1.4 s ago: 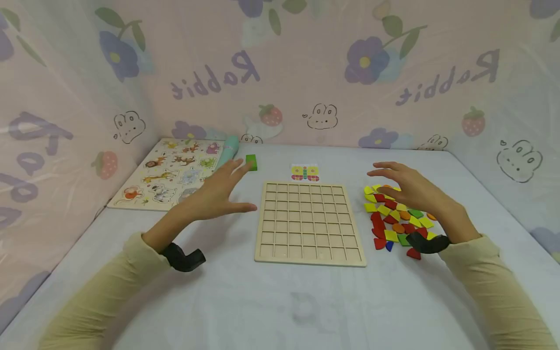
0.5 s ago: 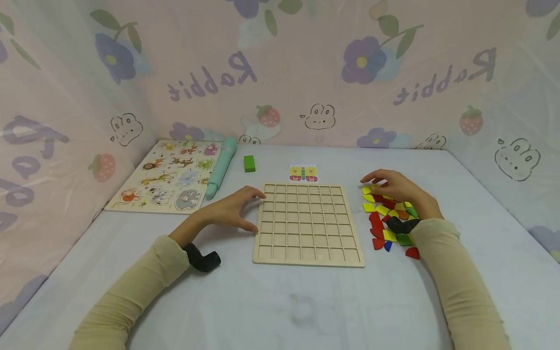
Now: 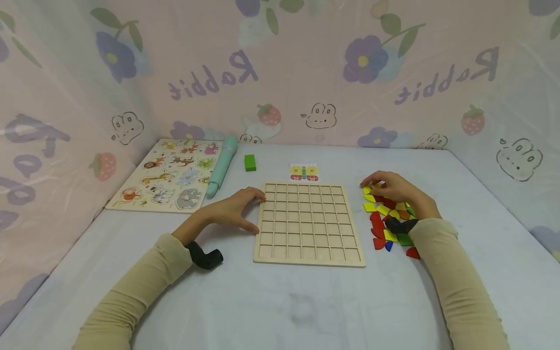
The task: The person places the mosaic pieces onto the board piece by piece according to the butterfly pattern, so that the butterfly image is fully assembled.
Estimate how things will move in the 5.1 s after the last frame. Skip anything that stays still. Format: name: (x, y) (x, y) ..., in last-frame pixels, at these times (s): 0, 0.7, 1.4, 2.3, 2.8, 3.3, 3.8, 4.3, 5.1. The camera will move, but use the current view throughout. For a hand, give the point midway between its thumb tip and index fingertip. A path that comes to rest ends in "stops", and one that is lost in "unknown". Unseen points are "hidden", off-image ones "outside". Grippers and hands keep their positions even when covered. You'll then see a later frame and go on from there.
yellow quarter-circle tile: (367, 191) (361, 185) (284, 182) (271, 194) stops
yellow square tile: (376, 188) (376, 188) (376, 188) (376, 188) (376, 188) (376, 188) (376, 188) (376, 188) (369, 179)
right hand: (370, 189) (365, 186) (286, 183) (271, 195) (270, 196) (286, 185) (362, 173) (379, 188) (371, 181)

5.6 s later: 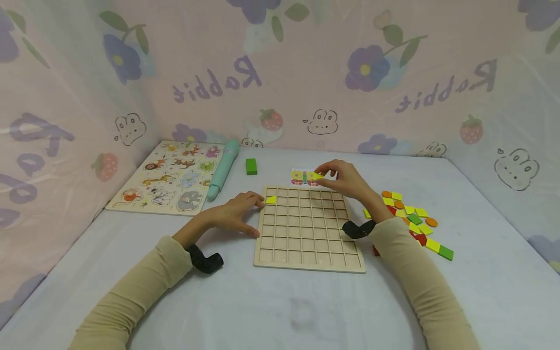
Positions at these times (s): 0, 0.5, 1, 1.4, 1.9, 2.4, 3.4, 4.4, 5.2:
yellow square tile: (317, 177) (281, 194) (282, 200) stops
right hand: (319, 178) (282, 195) (282, 200) (281, 200) (282, 200) (282, 200) (371, 203) (367, 204) (365, 206)

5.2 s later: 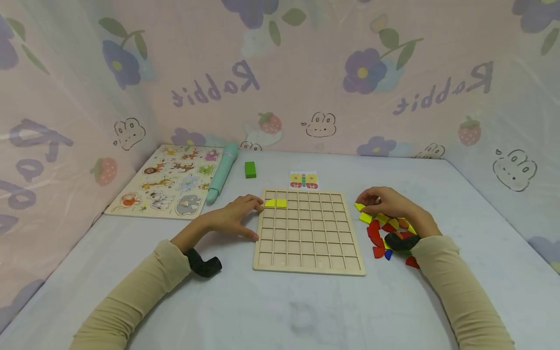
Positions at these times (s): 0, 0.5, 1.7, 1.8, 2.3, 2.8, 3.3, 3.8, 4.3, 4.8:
yellow quarter-circle tile: (360, 206) (334, 194) (292, 204) stops
orange round tile: (385, 196) (385, 196) (385, 196) (385, 196) (385, 196) (385, 196) (385, 196) (384, 193) (350, 185) (304, 202)
right hand: (364, 208) (337, 197) (293, 205) (294, 205) (340, 187) (386, 193) (387, 196) (384, 194) (350, 188) (304, 204)

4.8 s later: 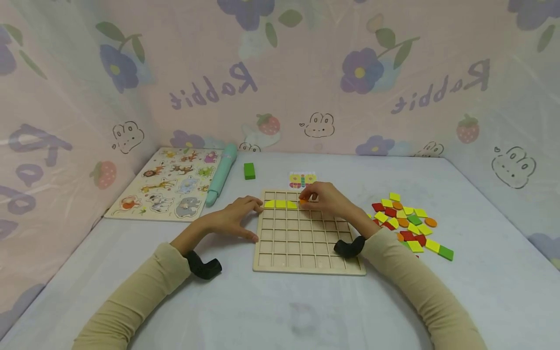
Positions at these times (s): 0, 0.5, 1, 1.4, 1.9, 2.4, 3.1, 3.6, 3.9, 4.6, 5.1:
yellow quarter-circle tile: (409, 210) (409, 210) (409, 210) (409, 210) (409, 210) (409, 210) (404, 202) (353, 191) (325, 198) (315, 205) (315, 206)
right hand: (303, 204) (303, 206) (313, 198) (374, 194) (408, 210) (408, 209) (406, 205) (352, 194) (326, 199) (316, 207) (317, 207)

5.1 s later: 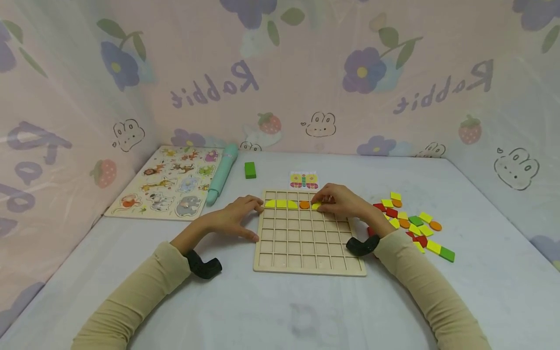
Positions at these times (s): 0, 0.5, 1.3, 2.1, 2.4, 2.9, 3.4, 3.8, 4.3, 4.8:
yellow square tile: (396, 195) (396, 195) (396, 195) (394, 195) (393, 193) (360, 184) (329, 204) stops
right hand: (318, 207) (319, 206) (395, 186) (395, 194) (395, 195) (361, 186) (329, 205) stops

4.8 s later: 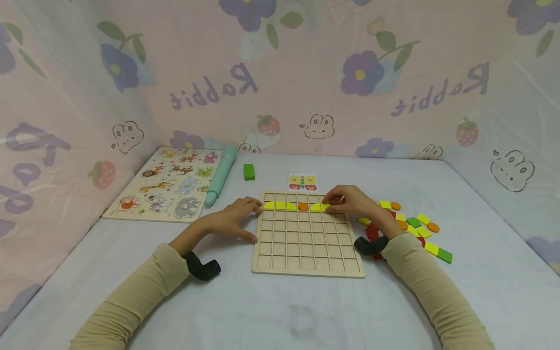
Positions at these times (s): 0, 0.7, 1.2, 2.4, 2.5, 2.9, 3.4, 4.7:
yellow quarter-circle tile: (400, 217) (400, 217) (400, 217) (400, 217) (400, 216) (381, 198) (334, 205) (338, 208)
right hand: (327, 208) (352, 196) (388, 209) (403, 219) (404, 218) (384, 203) (336, 206) (353, 201)

